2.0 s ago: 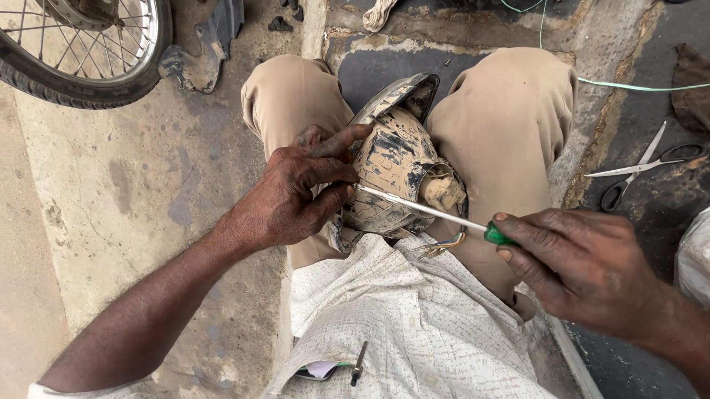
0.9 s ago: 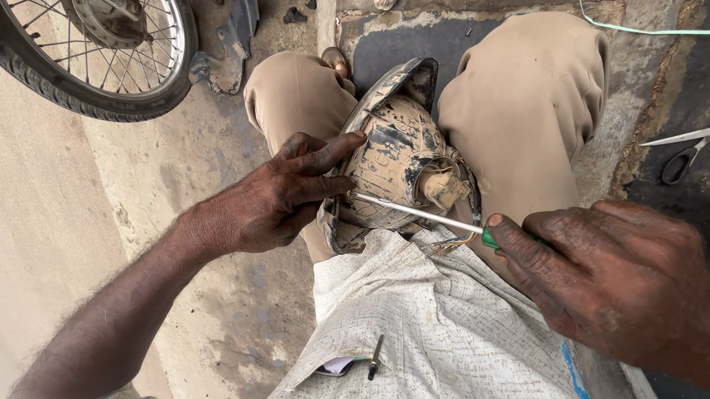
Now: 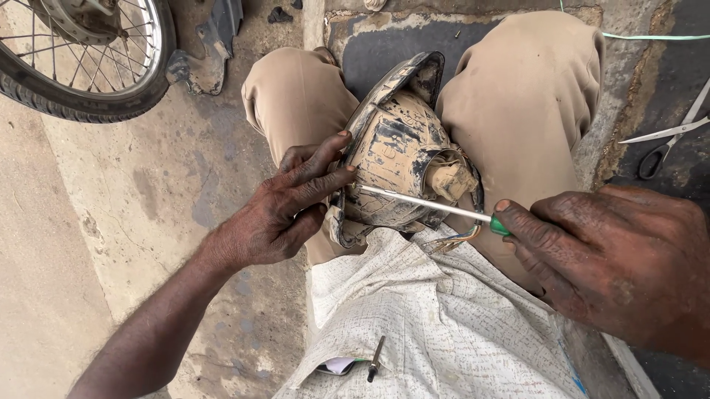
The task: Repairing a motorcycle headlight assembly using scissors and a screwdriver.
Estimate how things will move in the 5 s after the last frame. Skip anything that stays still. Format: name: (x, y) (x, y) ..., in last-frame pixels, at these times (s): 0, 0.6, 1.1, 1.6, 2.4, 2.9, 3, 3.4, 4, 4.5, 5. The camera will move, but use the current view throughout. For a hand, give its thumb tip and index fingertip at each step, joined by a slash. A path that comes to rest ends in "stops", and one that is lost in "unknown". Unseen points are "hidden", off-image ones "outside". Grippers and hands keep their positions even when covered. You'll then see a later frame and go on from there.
dusty motorcycle headlight assembly: (399, 153) (395, 151) (390, 150) (387, 145) (386, 137) (382, 145) (386, 143) (386, 135) (382, 124) (383, 132) (378, 121)
green-handled screwdriver: (477, 216) (478, 213) (475, 214) (487, 218) (546, 250) (525, 244) (531, 238) (537, 256) (598, 291) (567, 256) (659, 344)
left hand: (324, 210)/(357, 176) (337, 210)/(349, 179) (333, 213)/(346, 191) (322, 204)/(345, 188) (324, 195)/(347, 183) (325, 201)/(346, 189) (330, 205)/(350, 192) (329, 197)/(348, 184) (324, 189)/(345, 173) (329, 195)/(361, 176) (320, 182)/(351, 158)
right hand: (525, 275)/(502, 223) (545, 275)/(503, 223) (543, 261)/(486, 223) (525, 262)/(500, 221) (594, 258)/(594, 242) (569, 279)/(573, 242) (566, 277)/(560, 241) (590, 299)/(556, 242) (645, 293)/(627, 260) (614, 279)/(622, 230) outside

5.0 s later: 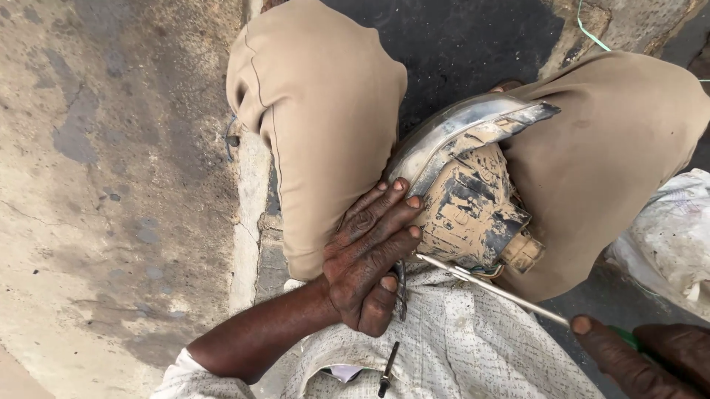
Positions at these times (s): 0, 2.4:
dusty motorcycle headlight assembly: (466, 194) (461, 176)
green-handled screwdriver: (560, 320) (585, 343)
right hand: (685, 362)/(652, 334) (700, 352)/(696, 322)

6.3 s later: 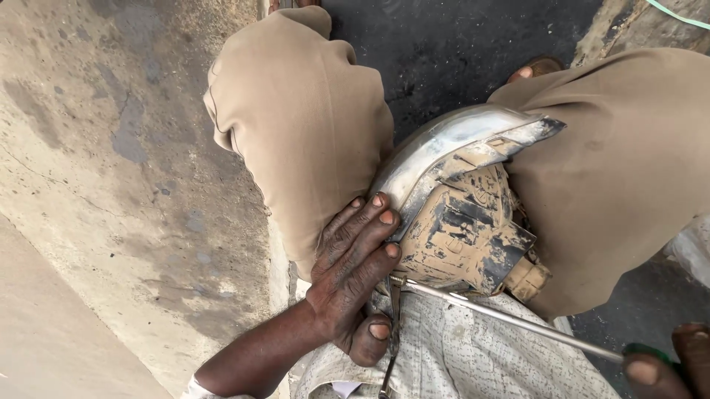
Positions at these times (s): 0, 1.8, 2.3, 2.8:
dusty motorcycle headlight assembly: (460, 216) (453, 205) (457, 233) (463, 200)
left hand: (376, 315)/(388, 238) (363, 274)/(377, 217) (393, 323)/(383, 236) (382, 294)/(408, 219)

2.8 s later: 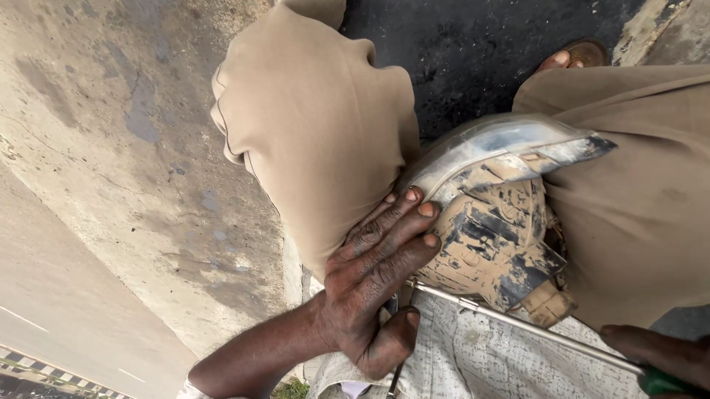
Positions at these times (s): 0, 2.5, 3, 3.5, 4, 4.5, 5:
dusty motorcycle headlight assembly: (491, 222) (436, 191) (418, 237) (416, 200) (429, 210) (404, 191) outside
green-handled screwdriver: (605, 357) (678, 103) (618, 92) (639, 107) (664, 125) stops
left hand: (398, 316)/(429, 240) (345, 242)/(329, 197) (370, 252)/(336, 208) (368, 200)/(362, 168) (380, 196)/(390, 169) (351, 197)/(360, 168) (283, 28)/(313, 11)
right hand: (650, 375)/(622, 333) (686, 74)/outside (590, 105)/(605, 102) outside outside outside outside

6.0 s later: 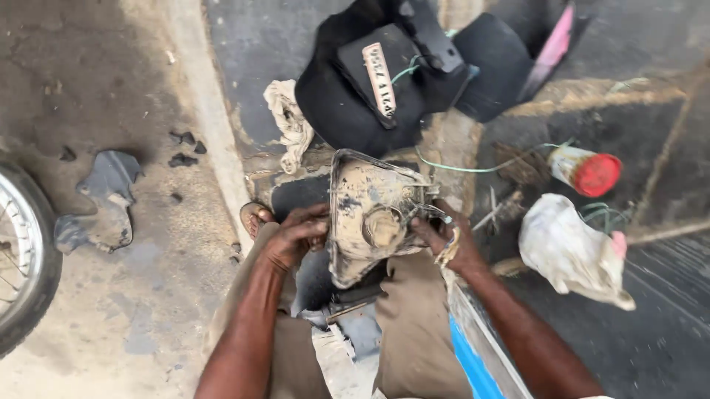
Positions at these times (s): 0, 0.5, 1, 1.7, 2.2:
dusty motorcycle headlight assembly: (375, 216) (611, 380) (407, 353) (405, 382) hidden
left hand: (331, 236)/(339, 212) (298, 358)/(298, 314) outside/(361, 392) (307, 376)/(313, 327) unknown
right hand: (417, 233)/(432, 219) outside outside outside outside

